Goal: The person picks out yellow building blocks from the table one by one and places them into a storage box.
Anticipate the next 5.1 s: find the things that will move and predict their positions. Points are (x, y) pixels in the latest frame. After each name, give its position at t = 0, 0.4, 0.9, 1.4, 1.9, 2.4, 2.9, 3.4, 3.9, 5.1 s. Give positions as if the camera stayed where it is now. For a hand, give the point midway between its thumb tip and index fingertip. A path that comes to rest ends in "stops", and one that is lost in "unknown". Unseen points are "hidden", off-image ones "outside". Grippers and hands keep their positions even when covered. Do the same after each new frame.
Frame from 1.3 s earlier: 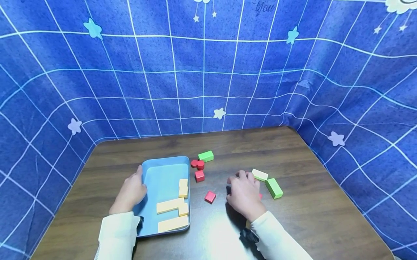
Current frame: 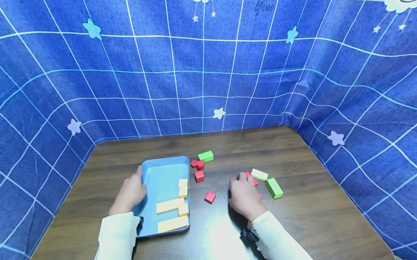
yellow cylinder block: hidden hidden (226, 196) (222, 193) (217, 193) (211, 197) (207, 198) (201, 199) (195, 202) (181, 214)
right hand: (228, 196) (228, 199) (223, 199) (217, 196) (208, 195) (202, 199) (199, 200) (194, 201) (191, 200) (178, 213)

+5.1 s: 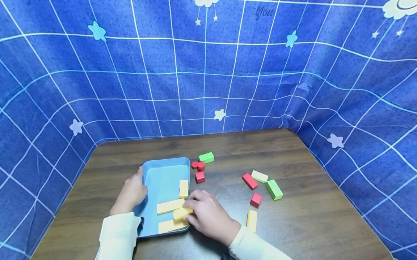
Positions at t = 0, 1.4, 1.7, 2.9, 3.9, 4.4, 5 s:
yellow cylinder block: (182, 214) (171, 223) (165, 220) stops
yellow cylinder block: (251, 221) (251, 221) (251, 221) (248, 219) (245, 218) (235, 215) (214, 214)
right hand: (179, 213) (173, 223) (180, 216) (239, 214) (242, 215) (232, 214) (213, 215)

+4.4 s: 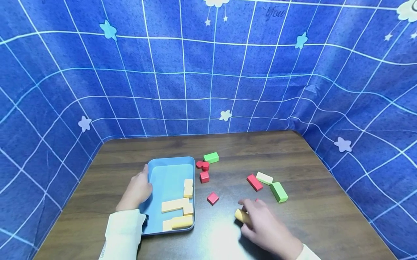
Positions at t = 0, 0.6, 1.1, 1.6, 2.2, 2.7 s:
yellow cylinder block: (243, 217) (224, 214) (201, 221) (186, 222) (181, 220) (180, 217)
right hand: (237, 214) (219, 215) (196, 223) (183, 221) (178, 217) (178, 214)

